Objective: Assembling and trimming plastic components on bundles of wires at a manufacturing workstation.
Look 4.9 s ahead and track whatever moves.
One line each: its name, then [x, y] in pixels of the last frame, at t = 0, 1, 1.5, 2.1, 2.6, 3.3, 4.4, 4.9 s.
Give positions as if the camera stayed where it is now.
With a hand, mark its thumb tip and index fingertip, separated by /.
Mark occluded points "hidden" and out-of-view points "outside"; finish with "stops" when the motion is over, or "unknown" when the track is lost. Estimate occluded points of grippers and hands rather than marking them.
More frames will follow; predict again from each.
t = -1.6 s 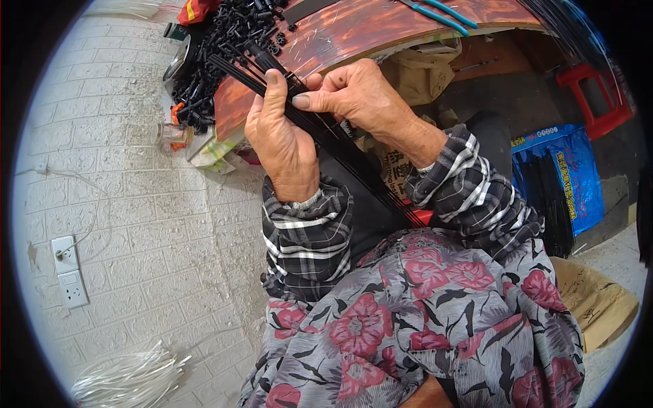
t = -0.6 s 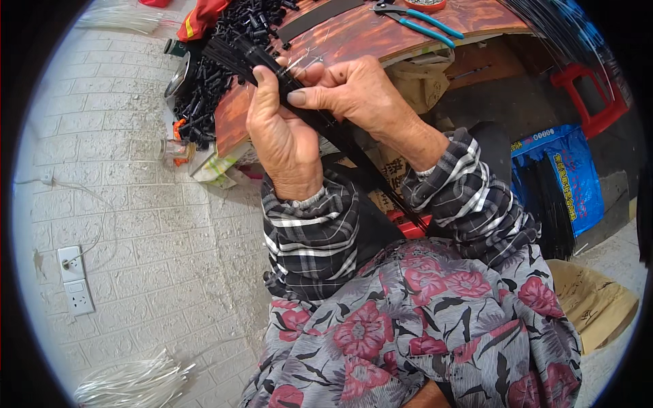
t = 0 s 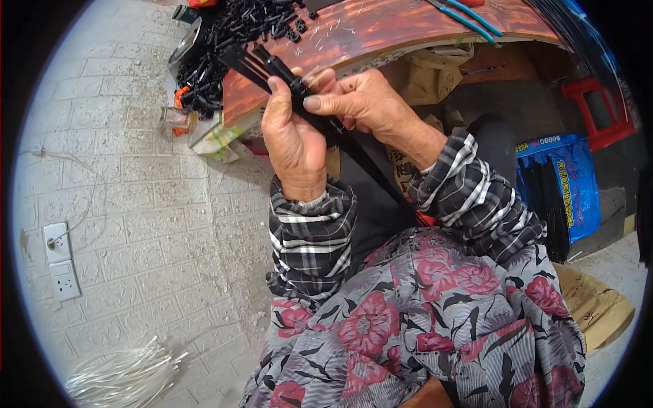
bundle of black rods with plastic hub: [330, 128] [327, 134] [325, 136] [325, 129] [332, 123] [332, 126] [335, 112] [347, 112]
left hand: [266, 81]/[296, 72] [267, 91]/[297, 86] [258, 95]/[289, 85] [263, 94]/[298, 81] [271, 90]/[315, 78] [270, 98]/[320, 78] [292, 73]/[323, 67] [300, 85]/[338, 72]
right hand: [307, 103]/[331, 114] [303, 114]/[331, 127] [299, 118]/[318, 118] [309, 104]/[331, 111] [323, 108]/[317, 86] [323, 112]/[323, 107] [342, 75]/[355, 82] [351, 85]/[355, 96]

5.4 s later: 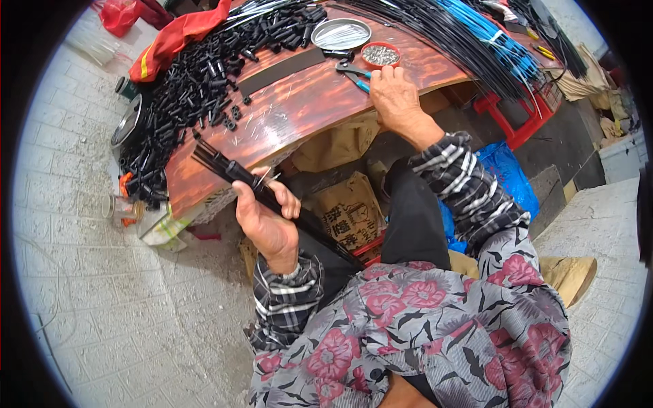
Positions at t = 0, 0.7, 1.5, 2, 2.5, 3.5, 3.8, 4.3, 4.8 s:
bundle of black rods with plastic hub: [279, 203] [267, 199] [275, 188] [276, 189] [279, 187] [286, 184] [287, 185] [287, 181] [286, 187]
blue-handled cutting pliers: [365, 80] [335, 161] [319, 150] [324, 147] [329, 150] [350, 173] [342, 161] stops
left hand: [229, 188]/[266, 169] [216, 185]/[262, 158] [227, 177]/[274, 152] [283, 166]/[286, 150] [288, 168]/[292, 151] [266, 172]/[305, 152] [242, 158]/[316, 152] [242, 157]/[314, 151] [233, 165]/[307, 150]
right hand: [374, 95]/[380, 78] [347, 183]/[336, 169] [338, 148]/[338, 133] [360, 147]/[353, 126] [360, 148]/[358, 125] [403, 212]/[393, 196] [374, 173]/[352, 152] [376, 163]/[362, 143] [370, 166]/[370, 159]

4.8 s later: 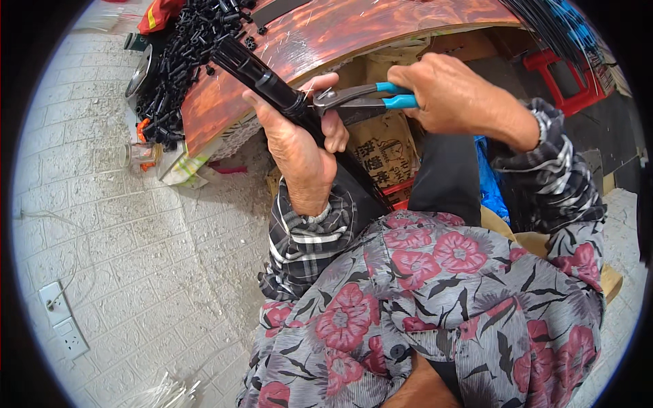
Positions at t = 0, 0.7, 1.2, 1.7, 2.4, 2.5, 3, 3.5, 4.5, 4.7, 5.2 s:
bundle of black rods with plastic hub: [307, 120] [303, 123] [294, 129] [291, 130] [288, 139] [291, 133] [289, 133] [288, 133] [291, 132] stops
blue-handled cutting pliers: [372, 97] [348, 83] [352, 97] [308, 66] [283, 87] [315, 84] [335, 90] [338, 96] stops
left hand: [243, 97]/[335, 79] [229, 102]/[321, 78] [239, 117]/[276, 76] [233, 121]/[276, 81] [240, 125]/[275, 92] [244, 121]/[284, 87] [243, 118]/[282, 83] [240, 122]/[287, 84] [250, 113]/[283, 86] stops
right hand: [410, 103]/[410, 95] [387, 73]/[388, 67] [381, 104]/[383, 93] [309, 121]/[302, 113] [301, 133]/[297, 127] [330, 119]/[319, 113] [383, 96]/[347, 63] [373, 96]/[349, 75] [381, 100]/[364, 65] [382, 104]/[365, 69] [383, 109]/[371, 76]

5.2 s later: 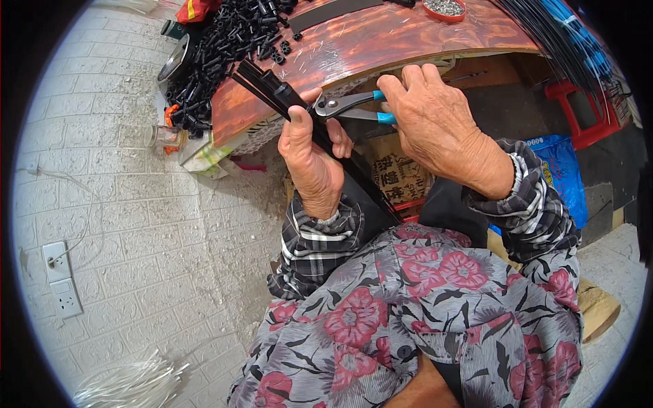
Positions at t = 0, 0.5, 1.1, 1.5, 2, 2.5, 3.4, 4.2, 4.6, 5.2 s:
blue-handled cutting pliers: [368, 106] [358, 117] [356, 105] [357, 100] [355, 102] [353, 107] [354, 94] [361, 97] [364, 95] [386, 120]
left hand: [284, 111]/[318, 92] [280, 106]/[306, 92] [276, 109]/[306, 93] [279, 107]/[308, 91] [294, 86]/[312, 89] [270, 103]/[303, 89] [271, 102]/[308, 83] [272, 109]/[313, 88] [279, 107]/[314, 88] [323, 123]/[330, 95]
right hand: [405, 124]/[397, 91] [378, 121]/[390, 114] [384, 112]/[386, 94] [393, 106]/[389, 80] [376, 110]/[385, 104] [374, 116]/[379, 102] [385, 100]/[370, 69] [393, 96]/[387, 79] [395, 91]/[389, 77] [426, 158]/[403, 135]

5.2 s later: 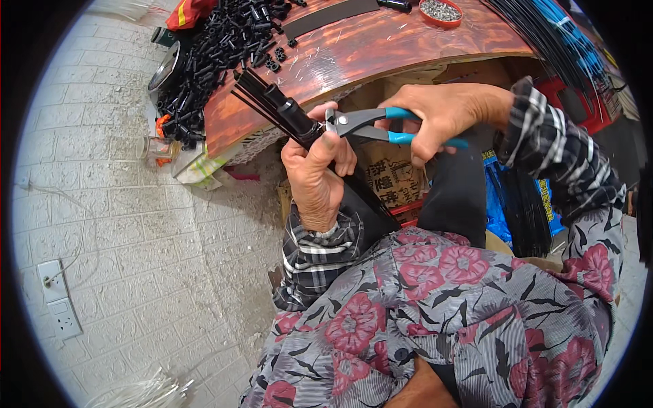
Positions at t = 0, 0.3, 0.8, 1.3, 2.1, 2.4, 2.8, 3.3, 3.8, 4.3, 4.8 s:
bundle of black rods with plastic hub: [318, 149] [318, 146] [326, 143] [326, 138] [339, 143] [340, 138] [332, 132] [336, 131] [326, 130] [337, 135] [343, 136]
blue-handled cutting pliers: [386, 125] [376, 99] [391, 121] [397, 112] [415, 134] [407, 125] [388, 110] [393, 104] [409, 65] outside outside
left hand: [325, 131]/[328, 102] [331, 129]/[327, 99] [341, 130]/[341, 103] [342, 126]/[343, 100] [321, 136]/[363, 104] [290, 120]/[360, 107] [281, 108]/[349, 98] [285, 110]/[350, 93] [282, 107]/[336, 88] [295, 111]/[330, 98] [305, 110]/[342, 102]
right hand: [428, 163]/[402, 141] [424, 100]/[394, 71] [426, 150]/[417, 127] [433, 135]/[423, 103] [437, 161]/[472, 166] [423, 154]/[422, 142] [412, 128]/[392, 76] [417, 106]/[412, 76] [407, 92]/[422, 83] [454, 10]/[449, 4] [461, 17]/[458, 7]

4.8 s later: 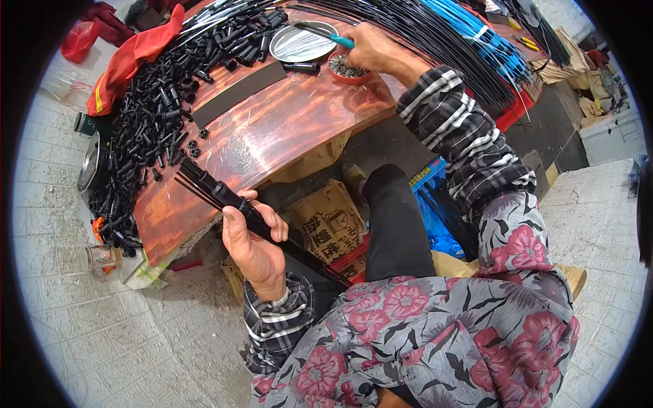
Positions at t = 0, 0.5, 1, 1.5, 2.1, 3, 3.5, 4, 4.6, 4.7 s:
bundle of black rods with plastic hub: [260, 224] [263, 227] [261, 221] [255, 225] [244, 231] stops
blue-handled cutting pliers: [331, 37] [358, 17] [356, 15] [347, 51] [253, 166] [255, 153] [255, 150] [257, 150] [267, 163] [268, 168]
left hand: [221, 210]/[252, 193] [219, 215]/[252, 196] [222, 209]/[253, 191] [212, 214]/[242, 181] [201, 225]/[237, 187] stops
right hand: [349, 63]/[345, 52] [338, 50]/[339, 42] [333, 46]/[335, 39] [311, 99]/[306, 81] [247, 208]/[238, 203] [243, 202]/[235, 197] [242, 199]/[234, 196] [241, 198]/[234, 193] [243, 202]/[240, 190] [243, 205]/[240, 195]

